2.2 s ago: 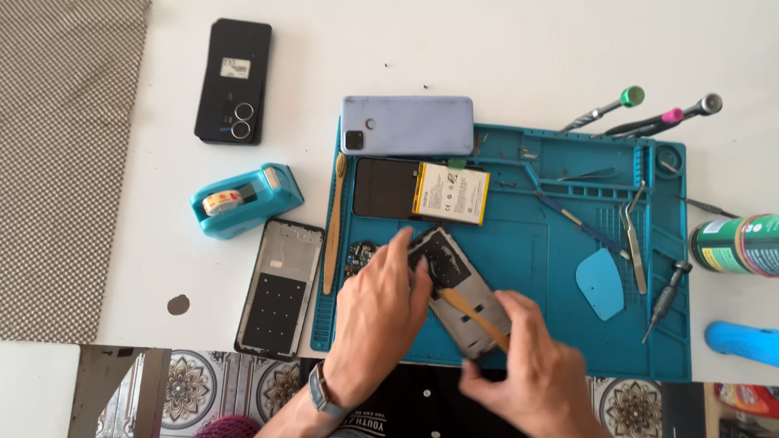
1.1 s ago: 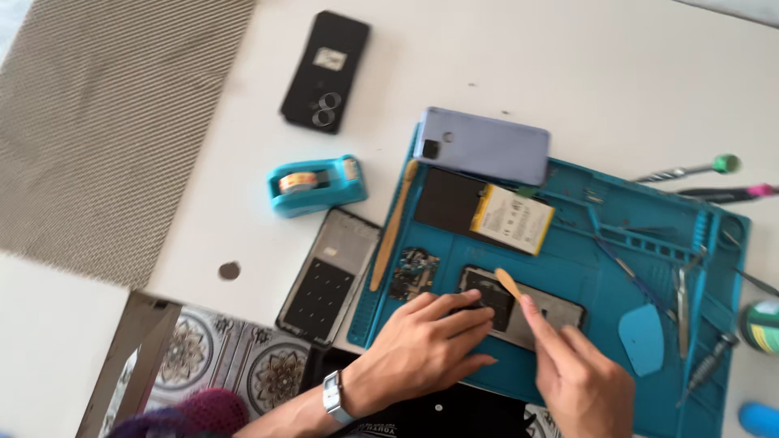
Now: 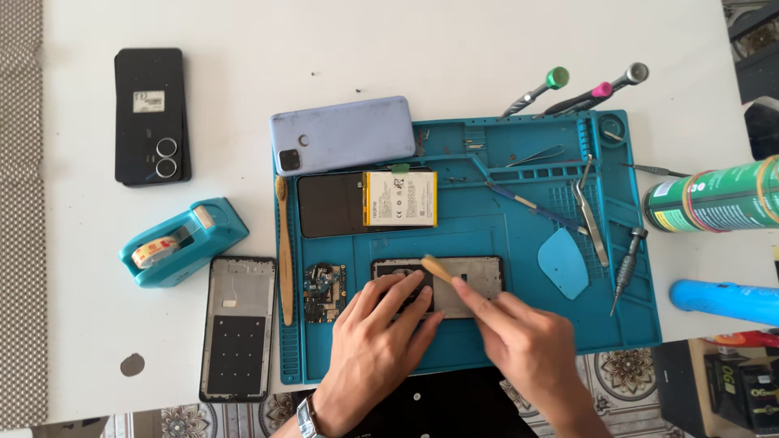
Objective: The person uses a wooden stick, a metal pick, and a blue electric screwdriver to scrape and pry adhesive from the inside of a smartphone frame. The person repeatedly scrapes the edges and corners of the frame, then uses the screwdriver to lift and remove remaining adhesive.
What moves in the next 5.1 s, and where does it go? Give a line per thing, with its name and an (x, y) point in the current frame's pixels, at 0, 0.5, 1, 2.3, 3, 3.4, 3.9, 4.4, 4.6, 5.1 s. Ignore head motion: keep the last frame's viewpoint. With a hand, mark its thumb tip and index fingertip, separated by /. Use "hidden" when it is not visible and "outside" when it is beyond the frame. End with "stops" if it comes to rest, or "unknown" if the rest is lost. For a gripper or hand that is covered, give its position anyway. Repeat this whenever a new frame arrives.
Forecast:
wooden toothbrush with pale bristles: (453, 281) (508, 269) (526, 306) (418, 305) (415, 285) (514, 268) (486, 269) (510, 298) (514, 328) (493, 313)
left hand: (437, 318)/(427, 290) (440, 318)/(426, 288) (443, 323)/(427, 288) (428, 367)/(414, 357) (426, 357)/(407, 358) (424, 351)/(410, 352) (426, 348)/(414, 350) (422, 338)/(414, 337) (419, 334)/(412, 336) (423, 342)/(408, 321)
right hand: (479, 315)/(460, 277) (530, 301)/(518, 262) (552, 335)/(535, 299) (449, 329)/(412, 298) (439, 301)/(411, 277) (528, 293)/(519, 261) (503, 298)/(487, 264) (535, 335)/(521, 294) (539, 361)/(519, 317) (519, 342)/(496, 306)

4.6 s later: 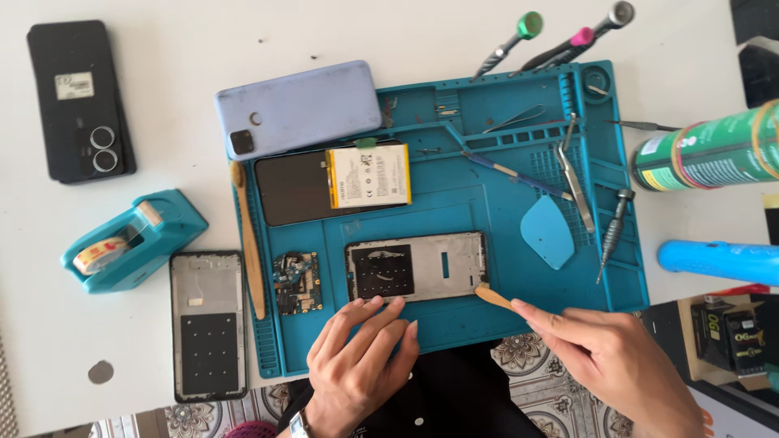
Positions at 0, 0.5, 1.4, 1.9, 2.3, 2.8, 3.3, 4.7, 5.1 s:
phone frame with black pad and slot: (416, 269) (425, 270) (432, 278) (394, 281) (389, 276) (386, 285) (360, 278) (357, 267) (363, 271)
wooden toothbrush with pale bristles: (509, 305) (486, 292) (548, 203) stops
dark gray precision screwdriver: (613, 231) (613, 231) (613, 231) (613, 231) (628, 231) (619, 266) (426, 352) (342, 344) (351, 357)
left hand: (409, 320)/(402, 322) (414, 328)/(397, 307) (423, 349)/(410, 334) (427, 341)/(421, 269) (414, 310)/(423, 274) (393, 325)/(414, 258) (397, 295)/(377, 244) (398, 288)/(405, 271) (395, 289)/(403, 268)
right hand: (536, 339)/(514, 295) (514, 322)/(490, 285) (444, 323)/(443, 246) (438, 342)/(447, 276) (621, 246)/(638, 241) (593, 272)/(595, 268) (427, 323)/(451, 316) (394, 300)/(408, 300) (436, 307)/(459, 306)

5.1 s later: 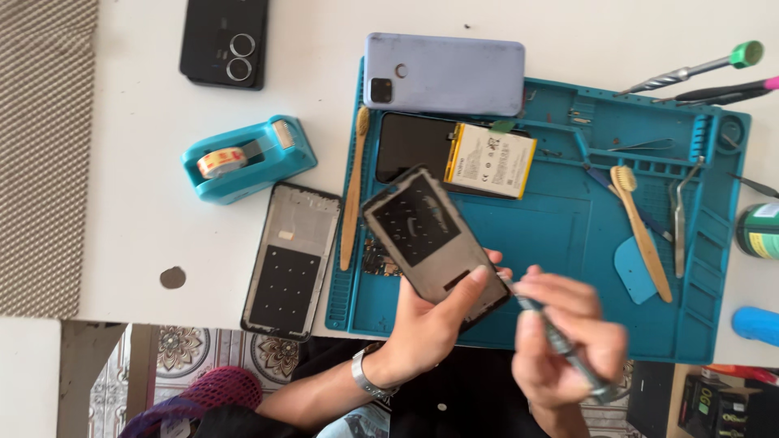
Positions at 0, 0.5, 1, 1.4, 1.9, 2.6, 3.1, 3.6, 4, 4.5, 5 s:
phone frame with black pad and slot: (436, 248) (433, 254) (436, 250) (439, 252) (448, 256) (448, 260) (451, 263) (452, 259) stops
dark gray precision screwdriver: (560, 339) (647, 253) (583, 249) stops
slim silver screwdriver pick: (758, 186) (758, 186) (758, 186) (695, 213) (594, 257) (648, 291) (547, 299) (540, 295) (544, 298) (553, 298) (575, 278)
left hand: (479, 275)/(489, 257) (479, 279)/(492, 263) (480, 278)/(493, 261) (476, 279)/(488, 257) (475, 283)/(495, 261) (470, 306)/(484, 240) (473, 311)/(489, 270) (470, 307)/(486, 271) (473, 308)/(492, 274) (473, 306)/(497, 260) (468, 306)/(501, 257)
right hand: (528, 304)/(555, 309) (625, 252)/(652, 258) (736, 208)/(733, 200) (742, 182)/(734, 161) (628, 258)/(630, 241) (598, 255)/(604, 234) (521, 265)/(517, 251) (516, 262)/(513, 249) (520, 264)/(516, 251) (528, 264)/(525, 252) (547, 254)/(539, 241)

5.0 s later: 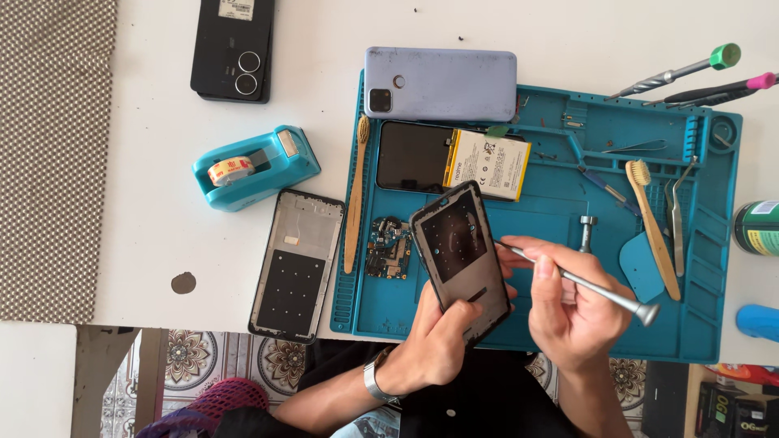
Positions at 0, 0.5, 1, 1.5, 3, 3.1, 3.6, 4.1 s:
phone frame with black pad and slot: (460, 263) (433, 266) (451, 274) (454, 269) (436, 256) stops
slim silver screwdriver pick: (577, 280) (653, 268) (590, 297) (582, 297) (533, 336) (533, 336) (534, 334) (514, 329)
left hand: (471, 309)/(503, 260) (456, 311)/(478, 252) (400, 288)/(488, 264) (412, 288)/(490, 265) (387, 267)/(472, 238) (389, 265)/(474, 238) (393, 266)/(476, 240) (397, 270)/(477, 242)
right hand: (548, 256)/(540, 244) (612, 245)/(597, 232) (557, 274)/(549, 266) (552, 271)/(546, 264) (508, 297)/(509, 285) (509, 298)/(508, 284) (507, 296)/(508, 284) (494, 291)/(495, 281)

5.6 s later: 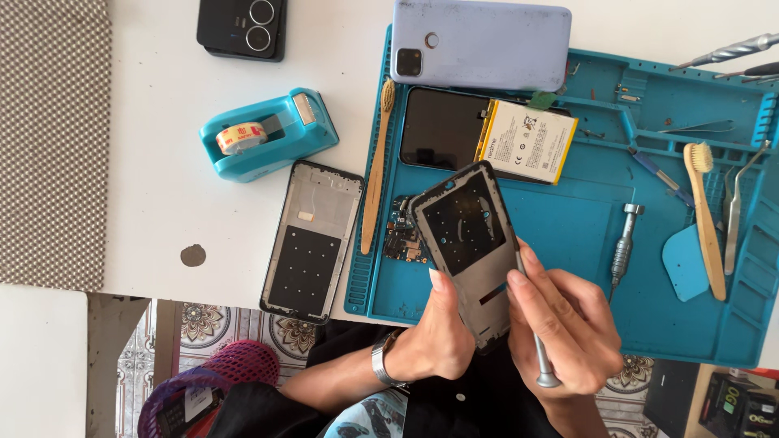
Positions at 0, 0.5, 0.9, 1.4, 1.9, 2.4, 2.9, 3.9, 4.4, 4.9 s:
phone frame with black pad and slot: (475, 255) (481, 265) (485, 268) (500, 283) (516, 301) (521, 317) (520, 318) (514, 304) (518, 290) (496, 321)
slim silver screwdriver pick: (533, 319) (588, 350) (645, 327) (601, 295) (626, 327) (603, 327) (594, 322) (593, 325) (576, 310) (545, 319)
left hand: (447, 275)/(489, 244) (423, 269)/(521, 262) (425, 269)/(534, 268) (440, 272)/(540, 278) (447, 276)/(551, 323) (472, 305)/(527, 308) (468, 303)/(528, 293) (463, 326)/(479, 292) (482, 326)/(483, 304) (512, 396)/(523, 266)
right hand: (511, 275)/(517, 266) (576, 320)/(585, 298) (635, 322)/(635, 292) (575, 273)/(582, 255) (610, 296)/(622, 261) (584, 305)/(590, 273) (582, 295)/(581, 271) (588, 281)/(590, 258) (567, 261)/(575, 245) (524, 350)/(567, 268)

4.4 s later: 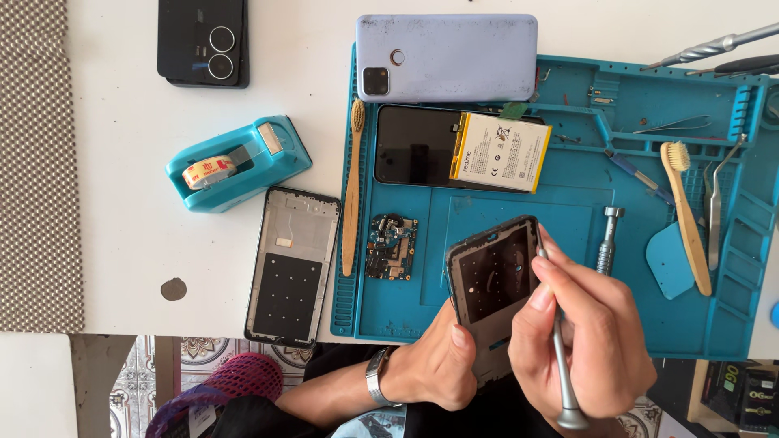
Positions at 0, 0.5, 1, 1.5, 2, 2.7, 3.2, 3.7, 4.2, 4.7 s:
phone frame with black pad and slot: (502, 302) (481, 334) (503, 311) (499, 356) (501, 392) (506, 396) (495, 400) stops
wooden toothbrush with pale bristles: (686, 220) (686, 220) (686, 220) (686, 220) (686, 220) (691, 203) (631, 236) (505, 274) (560, 278) (516, 272)
slim silver screwdriver pick: (555, 326) (553, 336) (592, 305) (664, 296) (627, 300) (659, 249) stops
left hand: (469, 338)/(465, 321) (497, 416)/(504, 278) (471, 359)/(468, 262) (461, 397)/(453, 312) (450, 418)/(458, 339) (448, 425)/(456, 344) (430, 431)/(446, 352) stops
right hand: (546, 272)/(552, 257) (513, 360)/(551, 274) (527, 340)/(568, 268) (580, 315)/(613, 259) (569, 336)/(606, 283) (687, 218)/(706, 210) (636, 252)/(641, 249) (513, 279)/(535, 277) (572, 280)/(590, 283) (515, 281)/(533, 283)

